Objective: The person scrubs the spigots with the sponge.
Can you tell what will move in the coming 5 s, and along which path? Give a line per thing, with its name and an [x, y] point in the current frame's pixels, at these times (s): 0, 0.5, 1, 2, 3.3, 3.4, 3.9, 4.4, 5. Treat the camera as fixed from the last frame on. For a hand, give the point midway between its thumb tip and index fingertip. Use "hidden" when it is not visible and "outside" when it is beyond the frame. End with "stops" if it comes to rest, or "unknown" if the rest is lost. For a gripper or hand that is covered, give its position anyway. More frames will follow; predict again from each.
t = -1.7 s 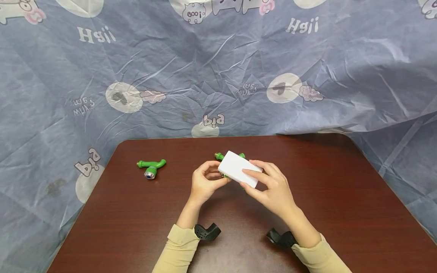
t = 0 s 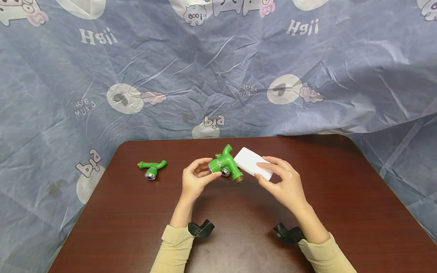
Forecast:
left hand: [220, 167] [226, 169] [230, 169] [228, 169] [229, 169] [228, 169] [223, 164] [223, 165] [226, 166]
right hand: [263, 172] [258, 174] [261, 171] [267, 172] [265, 171] [263, 172] [259, 173] [255, 176] [256, 172]

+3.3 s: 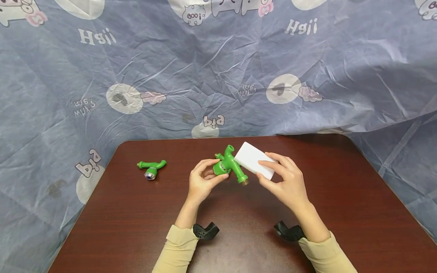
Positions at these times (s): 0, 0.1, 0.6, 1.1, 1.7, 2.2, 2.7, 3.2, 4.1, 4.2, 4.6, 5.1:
white sponge: [255, 161] [251, 164] [249, 164] [245, 166] [247, 163] [250, 160] [247, 163] [245, 166] [247, 164] [249, 163] [248, 165] [245, 167]
green spigot: [229, 164] [227, 164] [224, 163] [221, 163] [225, 166] [228, 169] stops
right hand: [264, 170] [262, 171] [258, 172] [254, 175] [255, 172] [258, 168] [257, 170] [254, 173] [256, 172] [257, 171] [256, 173] [254, 176]

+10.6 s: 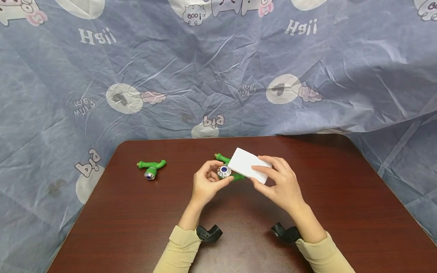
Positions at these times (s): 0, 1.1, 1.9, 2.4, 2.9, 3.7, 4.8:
white sponge: [249, 166] [245, 169] [256, 159] [244, 169] [245, 168] [241, 170] [259, 163]
green spigot: [228, 173] [232, 179] [239, 173] [229, 176] [228, 173] [231, 151] [228, 163]
left hand: [233, 172] [234, 177] [232, 178] [232, 178] [231, 176] [231, 176] [221, 168]
right hand: [258, 175] [255, 178] [263, 169] [254, 177] [257, 175] [251, 179] [269, 171]

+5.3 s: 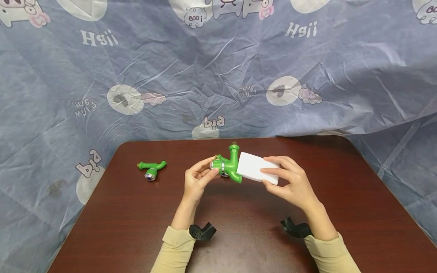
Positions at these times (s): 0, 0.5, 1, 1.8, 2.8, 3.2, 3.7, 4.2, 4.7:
white sponge: [258, 168] [260, 161] stops
green spigot: [229, 165] [220, 161] [203, 158] [199, 163] [195, 168] stops
left hand: [221, 165] [214, 163] [197, 159] [197, 166] [199, 172] [183, 167] [155, 167] [153, 172] [154, 174]
right hand: [269, 176] [270, 169] stops

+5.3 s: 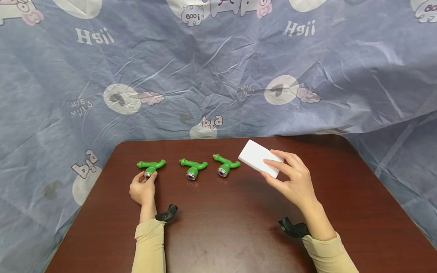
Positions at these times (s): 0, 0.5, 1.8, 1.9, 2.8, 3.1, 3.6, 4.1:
white sponge: [260, 159] [259, 160] [245, 169] [243, 169] [248, 165] [250, 163] [260, 159] [255, 160]
green spigot: [151, 168] [166, 156] [224, 166] [224, 169] [231, 173] [235, 171] [236, 166] [235, 167]
left hand: [154, 172] [166, 161] [229, 170] [230, 171] [233, 173] [233, 172] [229, 171] [235, 176]
right hand: [270, 167] [269, 168] [254, 177] [252, 178] [258, 173] [258, 171] [269, 166] [264, 169]

